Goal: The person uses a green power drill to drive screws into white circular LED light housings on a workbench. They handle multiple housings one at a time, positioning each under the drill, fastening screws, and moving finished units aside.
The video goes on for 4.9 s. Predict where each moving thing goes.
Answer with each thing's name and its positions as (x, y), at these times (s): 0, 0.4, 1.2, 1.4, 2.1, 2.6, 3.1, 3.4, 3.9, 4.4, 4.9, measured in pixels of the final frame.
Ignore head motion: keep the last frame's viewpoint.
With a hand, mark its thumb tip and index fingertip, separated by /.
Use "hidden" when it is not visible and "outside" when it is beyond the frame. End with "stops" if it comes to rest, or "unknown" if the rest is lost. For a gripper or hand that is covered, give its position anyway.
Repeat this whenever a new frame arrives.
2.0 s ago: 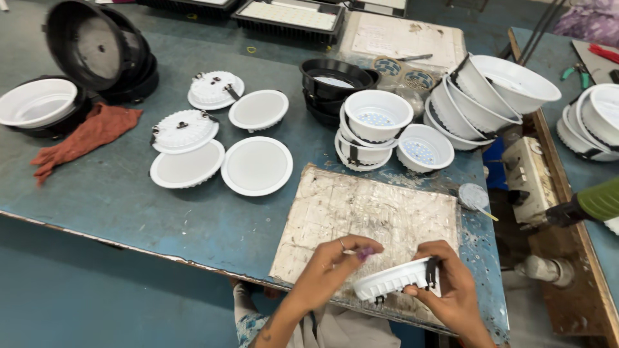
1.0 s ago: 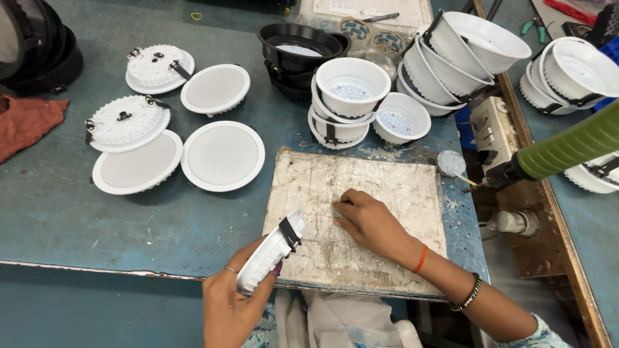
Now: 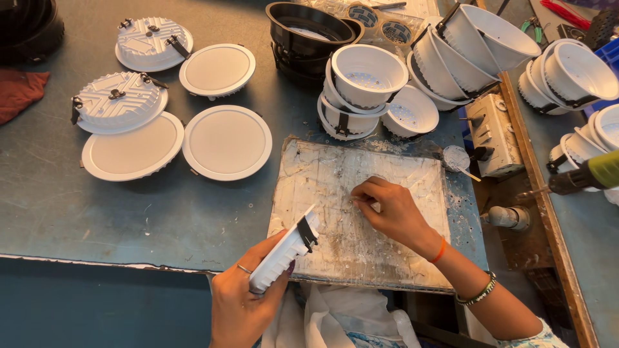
white round LED housing with black clips: (284, 251) (286, 256) (282, 258) (278, 258) (318, 276) (350, 239) (366, 256) (397, 259) (388, 248) (388, 254) (406, 270)
left hand: (286, 268)/(279, 232) (289, 272)/(282, 236) (285, 276)/(280, 241) (282, 276)/(275, 241) (315, 304)/(309, 269) (370, 277)/(355, 231) (378, 284)/(363, 231) (410, 291)/(402, 244) (420, 288)/(423, 249) (400, 281)/(414, 263) (427, 277)/(440, 248)
right hand: (357, 207)/(355, 197) (342, 206)/(337, 199) (326, 168)/(323, 158) (332, 179)/(319, 173) (357, 225)/(337, 213) (369, 257)/(378, 208) (385, 261)/(375, 248) (406, 249)/(398, 235) (401, 236)/(396, 222) (404, 236)/(395, 227) (448, 257)/(429, 251)

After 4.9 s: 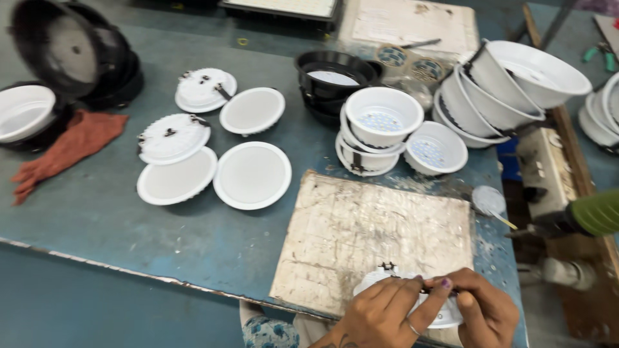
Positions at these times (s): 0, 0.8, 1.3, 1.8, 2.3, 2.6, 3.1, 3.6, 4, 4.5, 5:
white round LED housing with black clips: (411, 298) (426, 278) (421, 272) (420, 272) (413, 268) (416, 267) (417, 264) (381, 254) (341, 263) (336, 255) (330, 256)
green power drill: (594, 213) outside outside outside outside outside outside outside outside outside outside
left hand: (427, 307)/(440, 278) (431, 289)/(439, 256) (428, 282)/(439, 253) (430, 284)/(438, 250) (429, 280)/(438, 247) (430, 279)/(436, 246) (429, 277)/(427, 239) (388, 258)/(364, 221) (334, 264)/(327, 231) (334, 261)/(324, 241) (325, 265)/(314, 229)
right hand: (460, 291)/(443, 283) outside outside outside outside outside outside outside/(616, 185) (494, 217)/(495, 169) (487, 195)/(466, 187) (422, 224)/(408, 209)

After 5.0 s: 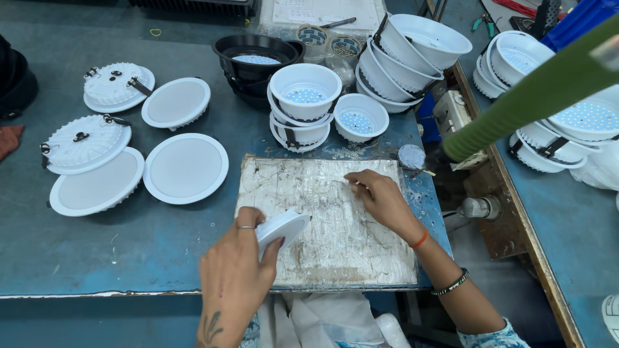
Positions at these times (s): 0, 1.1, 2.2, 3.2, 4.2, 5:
white round LED housing with black clips: (280, 232) (299, 203) (344, 214) (352, 214) (346, 213) (346, 209)
green power drill: (530, 94) (539, 122) outside (597, 37) (568, 114) (521, 167)
left hand: (276, 242)/(260, 210) (293, 216)/(278, 197) (348, 225)/(337, 183) (357, 226)/(350, 189) (361, 222)/(355, 190) (359, 219)/(354, 187)
right hand: (362, 189)/(348, 178) (553, 137)/(552, 119) (351, 222)/(343, 199) (573, 79)/(557, 37) outside/(495, 117) outside/(499, 160)

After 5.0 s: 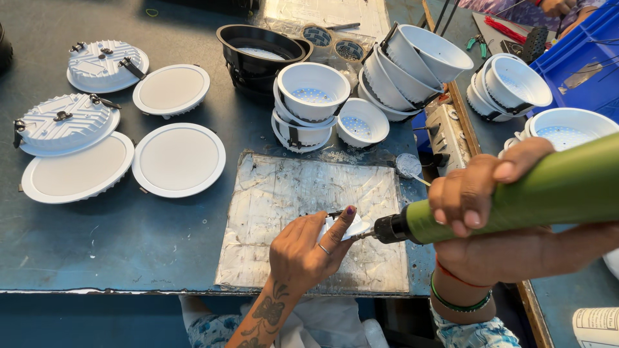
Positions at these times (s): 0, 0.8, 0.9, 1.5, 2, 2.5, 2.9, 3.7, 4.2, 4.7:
white round LED housing with black clips: (340, 228) (332, 226) (332, 225) (329, 224) (327, 226) (323, 232) (314, 221) (294, 213) (275, 206) (146, 230)
green power drill: (517, 198) (510, 208) (508, 210) (506, 224) (509, 211) (524, 176) (496, 114) (553, 181) stops
left hand: (352, 238)/(351, 207) (353, 236)/(352, 206) (354, 235)/(351, 205) (351, 233)/(348, 204) (352, 235)/(347, 205) (344, 239)/(332, 210) (325, 229)/(303, 200) (308, 231)/(287, 203) (276, 221)/(266, 187) (76, 261)/(94, 237)
right hand: outside/(504, 194) outside/(494, 200) outside/(498, 203) outside/(494, 210) outside/(492, 207) outside/(520, 167) (470, 156)/(452, 121) (381, 264)/(376, 256) (321, 249)/(315, 221) (300, 286)/(296, 279)

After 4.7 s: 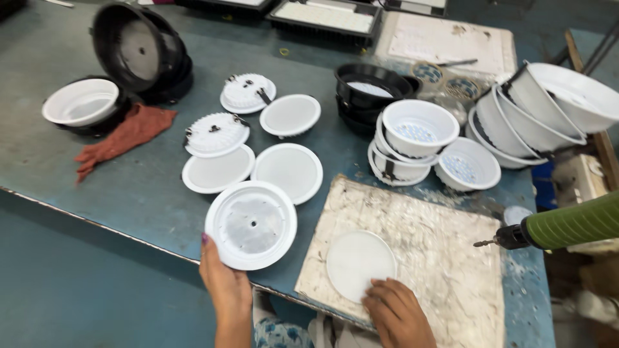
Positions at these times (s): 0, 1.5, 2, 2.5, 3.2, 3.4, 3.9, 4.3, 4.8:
white round LED housing with black clips: (251, 224) hidden hidden (199, 157) (170, 185) stops
white round LED housing with black clips: (288, 172) (288, 172) (288, 172) (288, 172) (273, 176) (280, 172) (396, 270) (430, 311) (436, 312)
translucent white diffuser disc: (361, 266) (541, 282) outside hidden hidden hidden outside stops
right hand: (369, 309)/(366, 300) (511, 334)/(510, 323) outside (589, 341)/(590, 341) (495, 303)/(502, 301) (509, 316)/(516, 315) (487, 315)/(502, 300) (442, 328)/(449, 299) (487, 327)/(483, 306)

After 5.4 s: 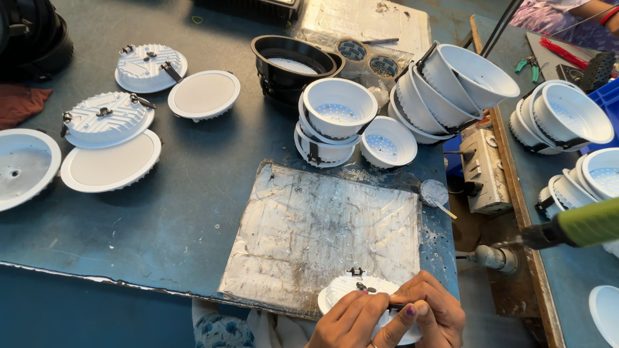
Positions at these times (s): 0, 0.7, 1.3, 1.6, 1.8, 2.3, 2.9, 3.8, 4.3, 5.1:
white round LED housing with black clips: (368, 307) (387, 316) (381, 299) (379, 299) (378, 299) (377, 296) (372, 299) (334, 281) (307, 298) (325, 275)
green power drill: (585, 224) (589, 157) (549, 323) (536, 324) (533, 322) (536, 323) (533, 328) (554, 184) (560, 115) (600, 254)
left hand: (403, 320)/(420, 298) (397, 324)/(427, 311) (390, 309)/(414, 296) (385, 305)/(412, 295) (384, 308)/(411, 296) (385, 303)/(412, 291) (386, 307)/(412, 298) (341, 288)/(320, 250) (305, 305)/(287, 271) (307, 283)/(289, 255)
right hand: (418, 298)/(397, 298) outside/(570, 152) outside outside/(617, 320) outside/(602, 309) outside (607, 323)/(590, 327) (518, 222)/(498, 175) (408, 183)/(390, 178) (348, 287)/(347, 251)

